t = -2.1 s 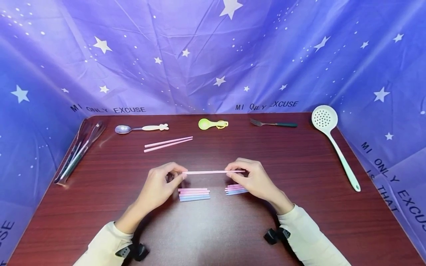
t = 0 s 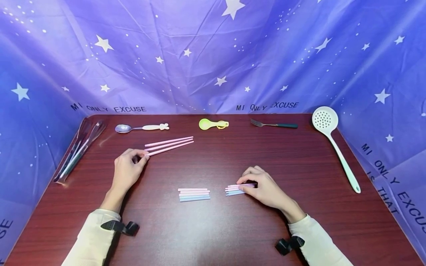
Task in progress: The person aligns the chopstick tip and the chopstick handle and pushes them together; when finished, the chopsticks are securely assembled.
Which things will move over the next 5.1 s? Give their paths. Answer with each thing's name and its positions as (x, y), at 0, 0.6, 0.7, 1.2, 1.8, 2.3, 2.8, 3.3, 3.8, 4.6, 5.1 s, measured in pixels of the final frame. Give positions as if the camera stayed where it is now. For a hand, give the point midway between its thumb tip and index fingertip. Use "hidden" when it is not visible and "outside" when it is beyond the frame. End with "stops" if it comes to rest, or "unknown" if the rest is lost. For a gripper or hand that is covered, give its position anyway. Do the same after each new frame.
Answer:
pink chopstick handle: (192, 189) (192, 189) (192, 189) (192, 189) (192, 189) (193, 189) (193, 189) (193, 188) (192, 180) (198, 175) (199, 176)
pink chopstick tip: (242, 185) (242, 185) (242, 185) (242, 185) (242, 185) (242, 185) (242, 185) (243, 184) (242, 179) (230, 175) (228, 176)
left hand: (149, 155) (149, 155) (149, 155) (150, 155) (196, 182) (202, 191) (201, 192) (202, 190) (201, 181) (207, 176) (208, 178)
right hand: (241, 188) (242, 188) (241, 188) (241, 188) (241, 188) (242, 188) (241, 188) (242, 186) (241, 181) (228, 177) (227, 178)

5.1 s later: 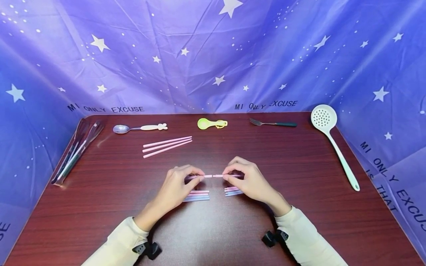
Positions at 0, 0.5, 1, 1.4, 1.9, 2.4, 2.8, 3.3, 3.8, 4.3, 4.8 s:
pink chopstick handle: (198, 177) (200, 177) (201, 177) (201, 179) (201, 180) (201, 180) (201, 180) (201, 180) (199, 175) (177, 167) (158, 159)
pink chopstick tip: (227, 176) (227, 176) (228, 176) (228, 177) (228, 178) (228, 177) (228, 178) (228, 177) (230, 174) (208, 166) (186, 153)
left hand: (207, 178) (207, 179) (209, 180) (209, 181) (209, 182) (209, 182) (210, 182) (209, 183) (194, 178) (170, 169) (152, 161)
right hand: (226, 178) (226, 177) (225, 179) (224, 181) (223, 181) (223, 181) (222, 181) (224, 181) (228, 176) (235, 171) (237, 180)

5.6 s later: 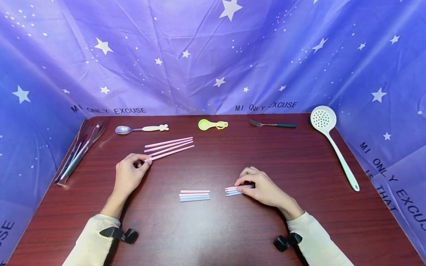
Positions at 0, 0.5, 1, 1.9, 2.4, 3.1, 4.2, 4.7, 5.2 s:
pink chopstick handle: (195, 191) (195, 191) (195, 191) (195, 191) (196, 190) (195, 189) (201, 170) stops
pink chopstick tip: (239, 187) (239, 187) (239, 187) (239, 187) (240, 187) (240, 187) (233, 176) stops
left hand: (151, 160) (153, 160) (152, 158) (201, 191) (201, 195) (202, 192) (208, 178) stops
right hand: (240, 189) (239, 190) (239, 190) (240, 189) (240, 190) (240, 189) (232, 179) stops

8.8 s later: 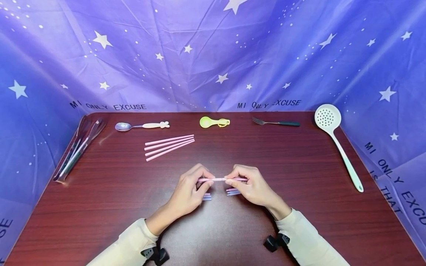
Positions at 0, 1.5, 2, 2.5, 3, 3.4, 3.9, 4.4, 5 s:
pink chopstick handle: (207, 180) (204, 177) (178, 171) (164, 161) stops
pink chopstick tip: (234, 179) (234, 177) (209, 166) (189, 152) (185, 150) stops
left hand: (216, 182) (200, 180) (173, 173) (157, 165) (155, 163) (155, 163) (156, 162) (191, 180) (204, 194)
right hand: (230, 184) (231, 181) (236, 176) (243, 183) (241, 190) stops

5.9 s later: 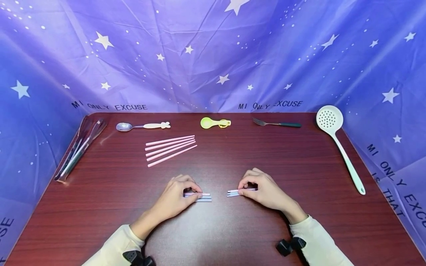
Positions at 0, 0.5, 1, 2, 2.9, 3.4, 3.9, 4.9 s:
pink chopstick handle: (196, 194) (193, 186) (203, 175) stops
pink chopstick tip: (242, 190) (244, 186) (239, 176) (235, 176) stops
left hand: (205, 196) (202, 186) (209, 176) (212, 178) (212, 179) (212, 180) (212, 181) (202, 179)
right hand: (242, 193) (244, 189) (239, 179) (233, 179) (229, 179) (228, 179) (227, 179) (231, 178)

